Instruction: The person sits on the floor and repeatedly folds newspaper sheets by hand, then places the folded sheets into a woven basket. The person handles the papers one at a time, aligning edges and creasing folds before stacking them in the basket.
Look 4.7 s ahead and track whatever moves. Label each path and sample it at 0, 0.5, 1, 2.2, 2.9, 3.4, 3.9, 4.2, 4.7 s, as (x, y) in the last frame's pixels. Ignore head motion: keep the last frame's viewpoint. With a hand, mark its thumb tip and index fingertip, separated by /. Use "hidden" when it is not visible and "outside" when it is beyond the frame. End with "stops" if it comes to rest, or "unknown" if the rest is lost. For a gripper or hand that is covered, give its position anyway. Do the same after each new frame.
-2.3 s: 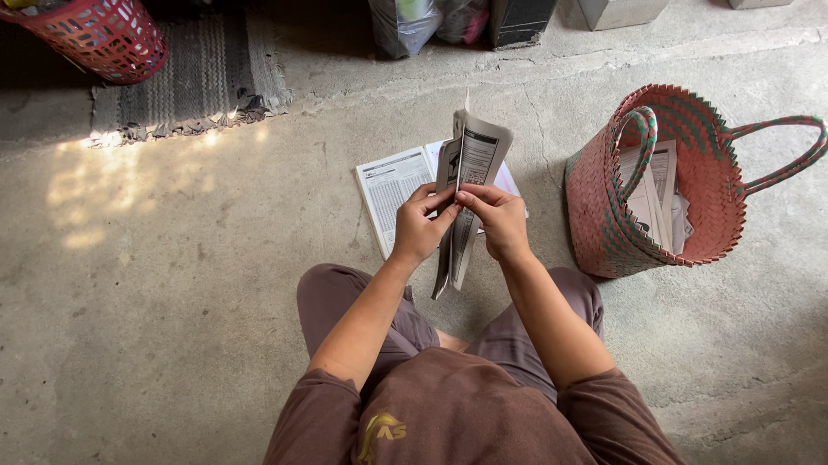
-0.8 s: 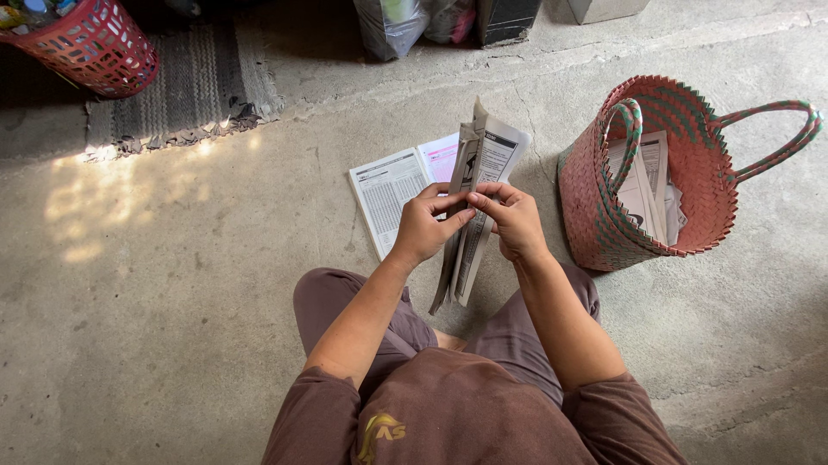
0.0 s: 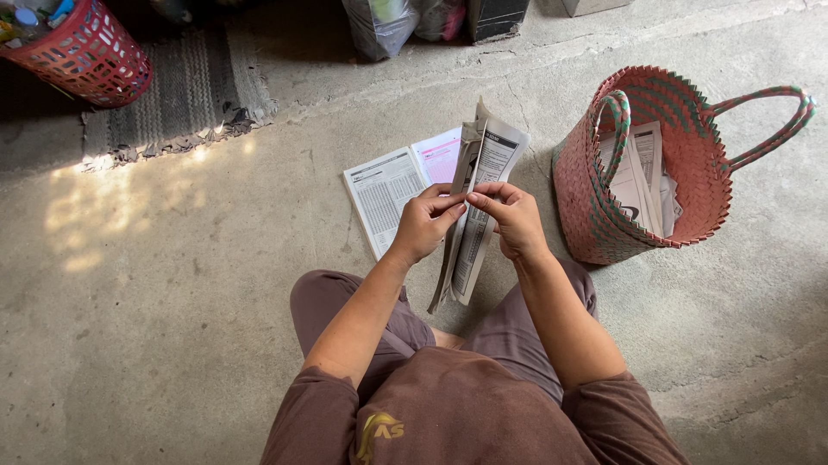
printed newsprint booklet: (461, 187) (463, 188) (463, 189) (465, 189) (431, 210) (340, 213) (455, 221) (429, 231) (345, 202)
bunch of newsprint sheets: (489, 191) (489, 193) (489, 193) (491, 193) (487, 208) (526, 212) (475, 207) (489, 219) outside
left hand: (463, 206)/(469, 196) (463, 205)/(472, 197) (466, 210)/(472, 198) (464, 208)/(471, 200) (429, 200)/(428, 204) (346, 202)/(345, 198) (455, 230)/(462, 203) (428, 223)/(404, 190) (331, 201)/(333, 198)
right hand: (474, 197)/(476, 190) (473, 199)/(477, 191) (474, 198)/(477, 191) (475, 198)/(479, 193) (494, 192)/(491, 193) (557, 187)/(574, 151) (451, 207)/(461, 204) (492, 200)/(488, 201) outside

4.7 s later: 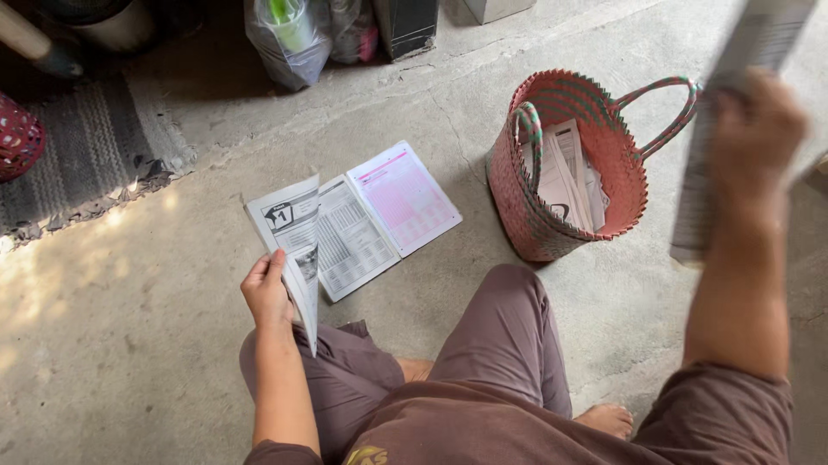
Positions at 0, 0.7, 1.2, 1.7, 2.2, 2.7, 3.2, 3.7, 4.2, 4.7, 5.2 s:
printed newsprint booklet: (295, 252) (376, 263) (395, 266) (388, 276) (329, 265) (360, 269) (380, 270) (381, 271) (381, 271) (381, 273) (290, 301)
bunch of newsprint sheets: (731, 123) (583, 190) stops
bunch of newsprint sheets: hidden hidden hidden hidden (466, 231) (409, 248) (407, 251) (409, 252) (408, 252) (406, 258) (475, 232)
left hand: (280, 254)/(281, 251) (362, 249)/(361, 247) (394, 242)/(398, 238) (391, 248)/(393, 243) (267, 262)/(277, 261) (359, 247)/(358, 247) (382, 252)/(386, 248) (382, 253)/(388, 250) (381, 252)/(387, 249) (384, 251)/(387, 249) (228, 288)/(248, 275)
right hand: (735, 111)/(725, 105) (487, 191)/(492, 192) (404, 264)/(403, 237) (404, 255)/(399, 245) (516, 184)/(504, 187) (403, 234)/(388, 208) (389, 269)/(390, 239) (385, 273)/(390, 241) (386, 278)/(388, 243) (396, 236)/(389, 240) (524, 190)/(517, 191)

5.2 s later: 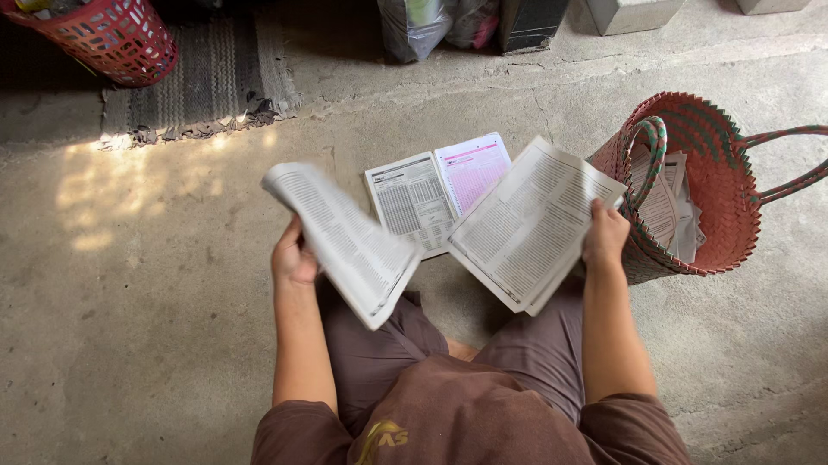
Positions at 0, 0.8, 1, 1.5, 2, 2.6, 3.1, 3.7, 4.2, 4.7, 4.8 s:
printed newsprint booklet: (347, 243) (429, 229) (436, 230) (433, 231) (433, 230) (403, 228) (374, 230) (429, 228) (433, 229) (325, 248) (315, 232)
bunch of newsprint sheets: (533, 226) (472, 227) (472, 228) (472, 228) (473, 228) (507, 228) (508, 217) (474, 197) (474, 204) (531, 243) (534, 242)
left hand: (297, 215)/(316, 209) (441, 215)/(444, 213) (441, 217)/(446, 216) (444, 219)/(449, 216) (443, 219)/(448, 215) (356, 214)/(372, 208) (386, 207)/(388, 204) (452, 217)/(455, 214) (456, 222)/(456, 217) (293, 225)/(306, 215) (320, 216)/(327, 213)
right hand: (595, 195)/(588, 195) (445, 228)/(451, 202) (449, 229)/(452, 206) (449, 237)/(453, 209) (450, 238)/(454, 210) (544, 190)/(537, 190) (507, 190)/(500, 168) (457, 225)/(452, 209) (465, 208)/(457, 214) (590, 194)/(582, 200) (556, 198)/(562, 202)

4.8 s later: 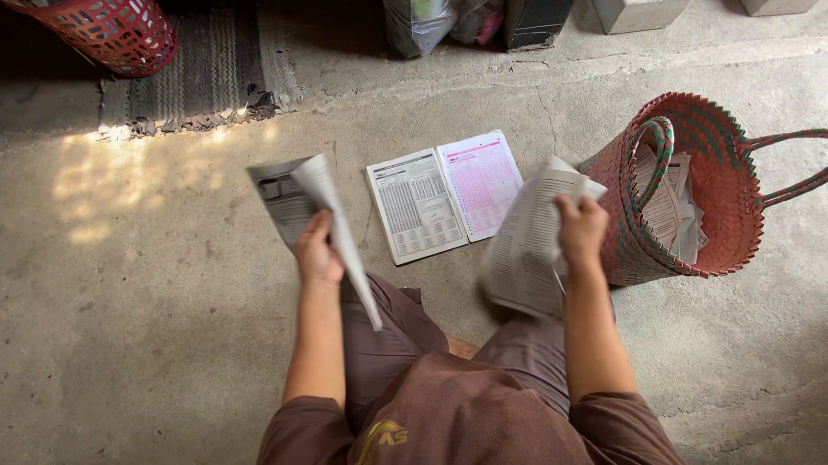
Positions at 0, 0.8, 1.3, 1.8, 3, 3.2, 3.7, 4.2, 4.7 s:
printed newsprint booklet: (317, 226) (430, 228) (434, 242) (319, 222) (431, 234) (438, 247) (344, 220) (411, 222) (427, 228)
bunch of newsprint sheets: (537, 239) (472, 207) (484, 223) (548, 218) (468, 203) (483, 216) (519, 218) (484, 225) (468, 219)
left hand: (323, 210)/(329, 207) (449, 218)/(450, 214) (427, 217)/(432, 217) (332, 201)/(340, 202) (448, 219)/(452, 216) (431, 215)/(438, 216) (323, 201)/(333, 195) (413, 206)/(416, 206) (443, 218)/(446, 213)
right hand: (560, 195)/(566, 199) (445, 237)/(450, 213) (504, 188)/(494, 203) (543, 188)/(560, 192) (450, 233)/(449, 215) (489, 196)/(481, 207) (556, 187)/(562, 192) (479, 196)/(468, 183) (443, 238)/(448, 214)

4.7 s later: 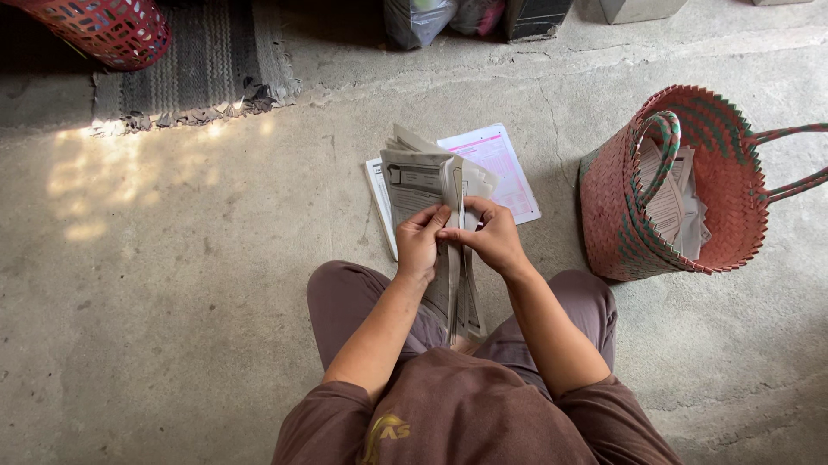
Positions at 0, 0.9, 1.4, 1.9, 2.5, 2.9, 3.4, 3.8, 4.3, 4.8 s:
printed newsprint booklet: (427, 222) (340, 195) (389, 206) (468, 228) (437, 234) (372, 237) (435, 215) (433, 219) (345, 214) (438, 200)
bunch of newsprint sheets: (468, 213) outside (671, 202) (692, 217) stops
bunch of newsprint sheets: hidden hidden hidden hidden (481, 230) (536, 224) (463, 209) (471, 215) (551, 212) (471, 214)
left hand: (442, 212)/(446, 207) (320, 183)/(333, 173) (374, 192)/(381, 189) (458, 209)/(461, 206) (425, 211)/(436, 207) (336, 206)/(354, 199) (425, 204)/(428, 200) (448, 200)/(451, 197) (307, 191)/(318, 185) (433, 190)/(437, 187)
right hand: (443, 232)/(448, 208) outside (657, 136)/(657, 132) (462, 221)/(479, 198) (507, 197)/(500, 200) (589, 187)/(617, 170) (446, 205)/(447, 187) (453, 206)/(456, 194) (607, 168)/(610, 165) (447, 196)/(456, 180)

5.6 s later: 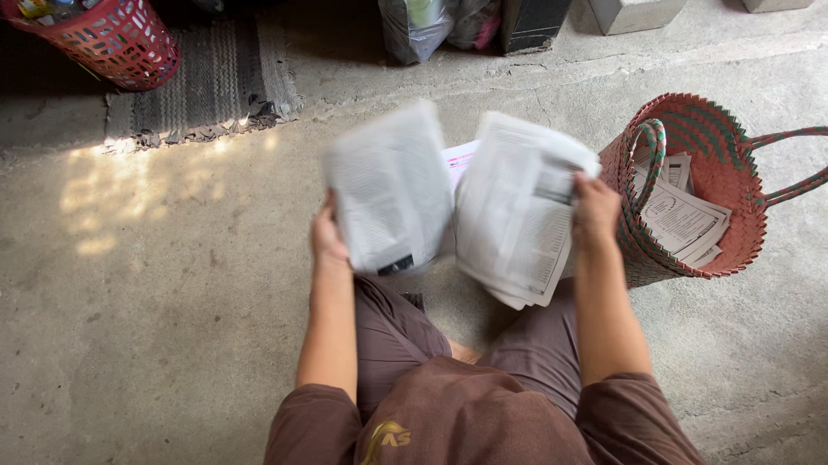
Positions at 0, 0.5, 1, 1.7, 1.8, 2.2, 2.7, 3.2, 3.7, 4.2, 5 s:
printed newsprint booklet: (388, 191) (412, 207) (428, 210) (439, 196) (444, 203) (438, 208) (440, 208) (437, 208) (338, 221) (438, 218) (406, 236)
bunch of newsprint sheets: (520, 209) (486, 193) (471, 201) (466, 181) (466, 183) (466, 186) (467, 186) (467, 186) (554, 216) (464, 211) (518, 210)
left hand: (331, 194)/(352, 188) (411, 191)/(414, 191) (449, 200)/(451, 197) (457, 206)/(451, 191) (452, 202)/(449, 191) (448, 204)/(448, 194) (454, 203)/(451, 193) (445, 201)/(446, 196) (280, 204)/(292, 197) (435, 196)/(436, 192) (344, 199)/(365, 199)
right hand: (580, 177)/(572, 179) (483, 177)/(477, 156) (457, 202)/(454, 198) (461, 201)/(453, 190) (459, 204)/(454, 188) (453, 215)/(455, 189) (451, 215)/(454, 191) (456, 208)/(454, 193) (618, 179)/(612, 180) (451, 186)/(450, 188) (553, 185)/(549, 183)

